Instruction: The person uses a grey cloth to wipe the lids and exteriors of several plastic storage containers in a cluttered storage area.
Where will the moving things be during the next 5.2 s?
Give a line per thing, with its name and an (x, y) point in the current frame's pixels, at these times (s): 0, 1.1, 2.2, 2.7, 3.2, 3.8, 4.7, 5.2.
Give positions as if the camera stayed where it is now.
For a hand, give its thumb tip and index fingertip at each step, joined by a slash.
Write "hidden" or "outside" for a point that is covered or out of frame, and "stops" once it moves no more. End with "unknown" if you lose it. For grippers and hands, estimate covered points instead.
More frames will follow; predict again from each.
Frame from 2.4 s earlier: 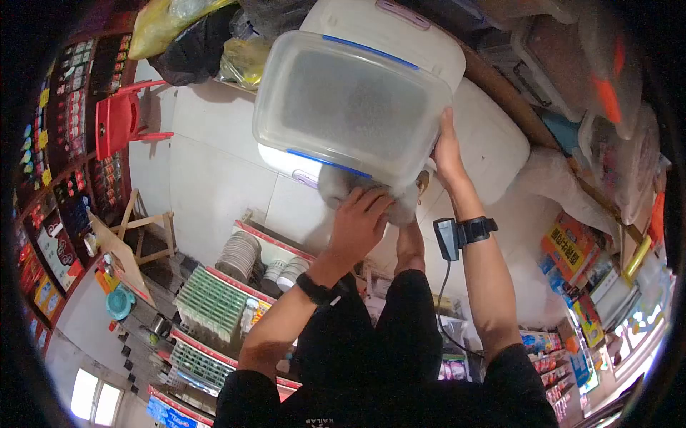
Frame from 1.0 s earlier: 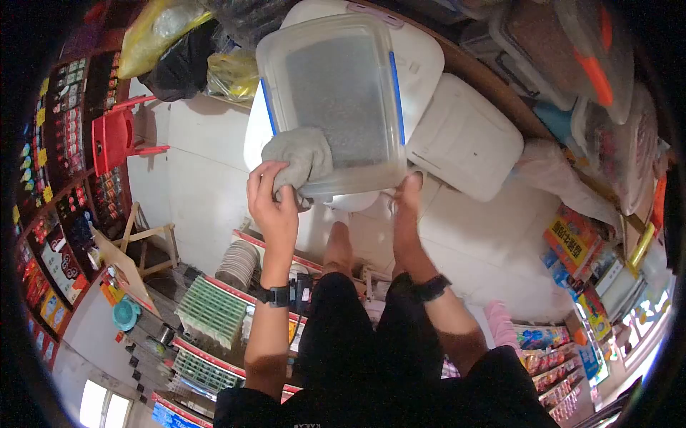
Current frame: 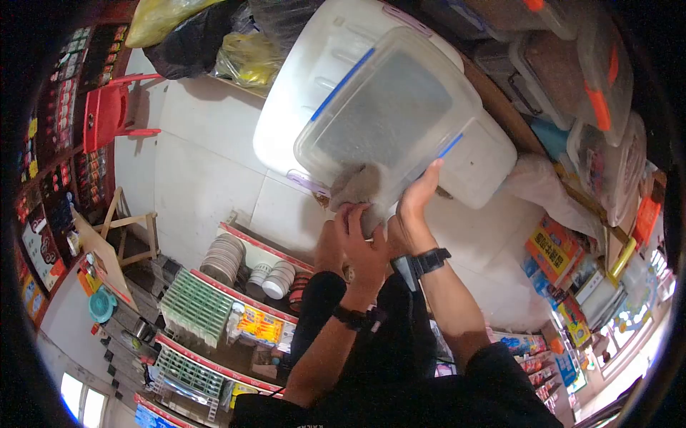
grey cloth: (358, 194) (338, 95) (322, 125) (335, 205) (348, 198) (306, 217) (493, 238) (596, 128)
clear storage box with blue latches: (386, 123) (384, 134) (388, 136) (384, 136) (360, 114) (361, 115) (607, 181) (645, 102)
left hand: (374, 227)/(365, 205) (325, 97)/(336, 72) (320, 152)/(317, 119) (347, 239)/(339, 205) (354, 218)/(333, 204) (284, 204)/(261, 167) (508, 255)/(534, 209) (604, 132)/(626, 91)
right hand: (440, 161)/(421, 150) (401, 74)/(414, 87) (447, 103)/(433, 113) (449, 106)/(431, 116) (438, 116)/(411, 109) (369, 173)/(392, 161) (589, 258)/(599, 240) (653, 151)/(642, 142)

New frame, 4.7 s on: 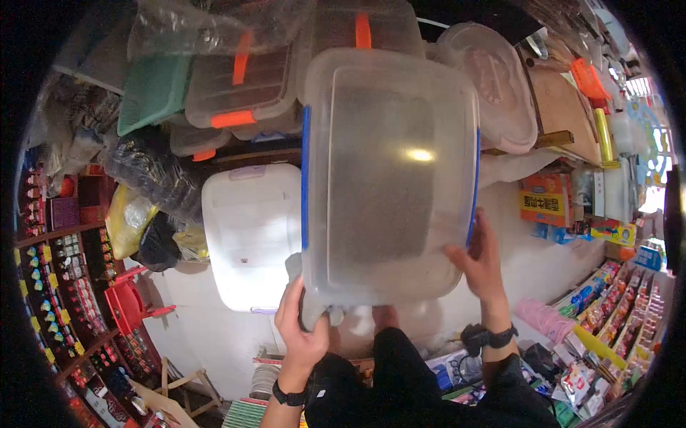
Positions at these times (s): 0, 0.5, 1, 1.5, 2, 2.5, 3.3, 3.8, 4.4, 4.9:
grey cloth: (313, 305) (325, 160) (300, 240) (278, 300) (276, 307) (260, 265) (265, 251) stops
clear storage box with blue latches: (388, 174) (372, 40) (374, 51) (374, 51) (374, 51) (374, 51) (374, 51) (374, 51) hidden hidden
translucent container with pink handle: (491, 86) (491, 86) (491, 86) (480, 89) (483, 96) (485, 107) (481, 111) (483, 191) (392, 229) (381, 211)
left hand: (317, 313)/(302, 278) (322, 162)/(300, 105) (289, 258)/(273, 220) (269, 313)/(254, 295) (266, 322)/(253, 304) (239, 273)/(227, 265) (471, 110)/(452, 101) (470, 232)/(443, 210) (374, 261)/(357, 243) (365, 236)/(355, 226)
right hand: (442, 248)/(457, 215) (433, 58)/(437, 61) (491, 134)/(472, 133) (511, 133)/(501, 130) (496, 141)/(498, 138) (529, 174)/(510, 167) (510, 147)/(500, 140) (506, 233)/(500, 226) (420, 255)/(419, 251) (414, 237)/(414, 230)

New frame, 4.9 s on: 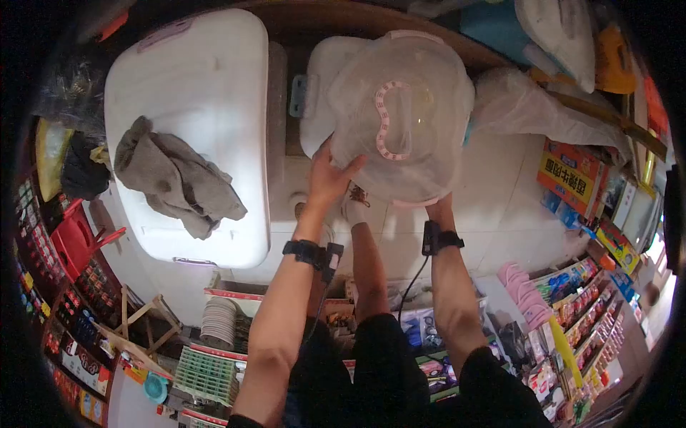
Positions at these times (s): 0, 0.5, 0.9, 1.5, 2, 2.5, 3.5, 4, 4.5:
grey cloth: (175, 178) (169, 171) (338, 130) (368, 108) (386, 113) (365, 102) (379, 112) (390, 127) (402, 75)
left hand: (365, 157)/(350, 135) (181, 170)/(152, 154) (373, 149)/(365, 95) (379, 168)/(383, 133) (372, 147)/(389, 116) (345, 156)/(361, 111) (381, 162)/(388, 131) (386, 188)/(394, 153) (387, 92)/(415, 68)
right hand: (435, 170)/(434, 159) (446, 212)/(445, 205) (444, 154)/(471, 139) (441, 148)/(461, 136) (448, 148)/(467, 133) (381, 145)/(392, 120) (437, 137)/(450, 110) stops

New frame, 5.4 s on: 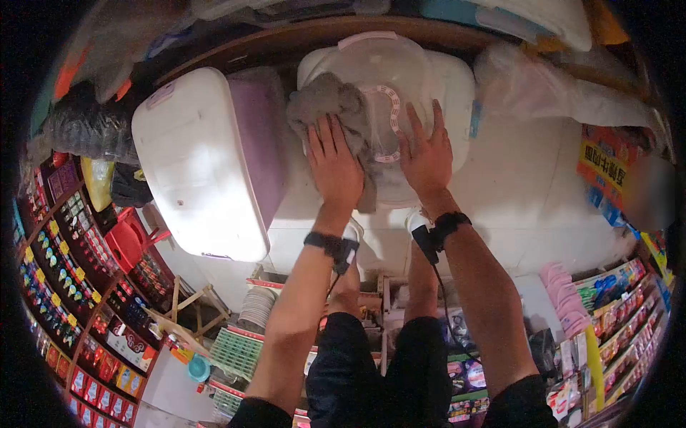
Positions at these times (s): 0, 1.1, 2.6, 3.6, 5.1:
grey cloth: (331, 118) (375, 157) (365, 132) (365, 199) (321, 153)
translucent container with pink handle: (377, 116) (369, 119) (398, 130) (396, 128) (380, 117)
left hand: (348, 154)/(333, 118) (398, 214)/(393, 181) (341, 169)/(348, 137) (396, 227)/(366, 205) (354, 202)/(342, 174)
right hand: (403, 133)/(412, 104) (404, 135)/(411, 107) (417, 156)/(453, 137) (417, 164)/(398, 148) (454, 133)/(469, 125)

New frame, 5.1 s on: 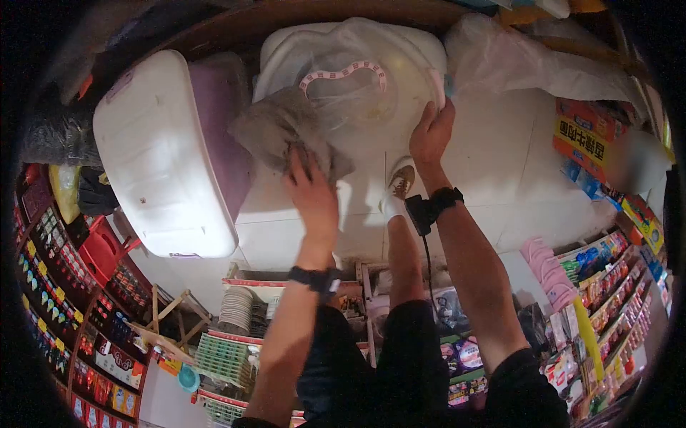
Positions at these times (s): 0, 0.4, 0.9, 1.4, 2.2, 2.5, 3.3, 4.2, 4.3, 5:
grey cloth: (286, 132) (344, 112) (297, 131) (305, 126) (298, 133) (299, 132) (299, 133) (364, 114) (298, 129) (378, 122)
left hand: (325, 182)/(310, 151) (372, 165)/(370, 137) (326, 176)/(315, 147) (322, 180)/(313, 143) (319, 184)/(309, 148) (322, 183)/(310, 147) (320, 182)/(308, 147) (360, 163)/(358, 134) (306, 178)/(299, 147) (427, 159)/(402, 125)
right hand: (428, 102)/(444, 94) (431, 99)/(441, 92) (430, 101)/(442, 93) (418, 105)/(441, 88) (485, 150)/(484, 150) (395, 115)/(390, 101) (447, 130)/(440, 118) (432, 78)/(438, 82) (431, 78)/(436, 83) (446, 112)/(451, 100)

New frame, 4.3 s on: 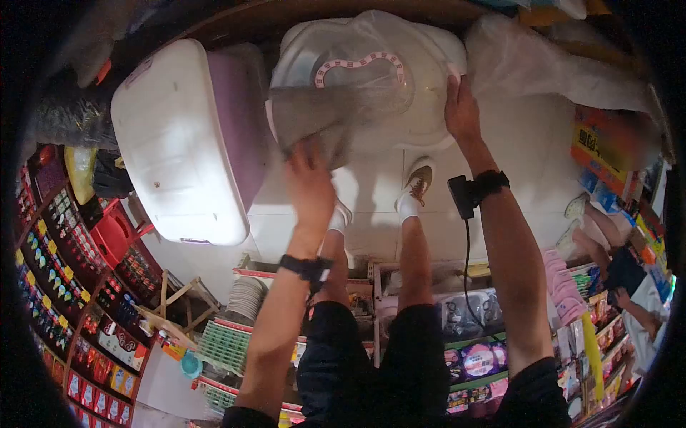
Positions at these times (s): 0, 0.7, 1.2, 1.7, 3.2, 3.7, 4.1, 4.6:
grey cloth: (314, 122) (394, 117) (370, 117) (369, 119) (376, 118) (387, 106) (400, 115) (419, 98)
left hand: (320, 171)/(314, 139) (442, 157)/(418, 122) (396, 169)/(382, 130) (397, 171)/(382, 132) (414, 166)/(395, 129) (346, 152)/(348, 108) (336, 119)/(321, 84) (332, 115)/(318, 79)
right hand: (449, 77)/(454, 82) (463, 111)/(468, 100) (438, 103)/(438, 94) (444, 115)/(444, 109) (467, 154)/(468, 141) (386, 155)/(383, 120) (420, 147)/(408, 120) (428, 133)/(419, 103)

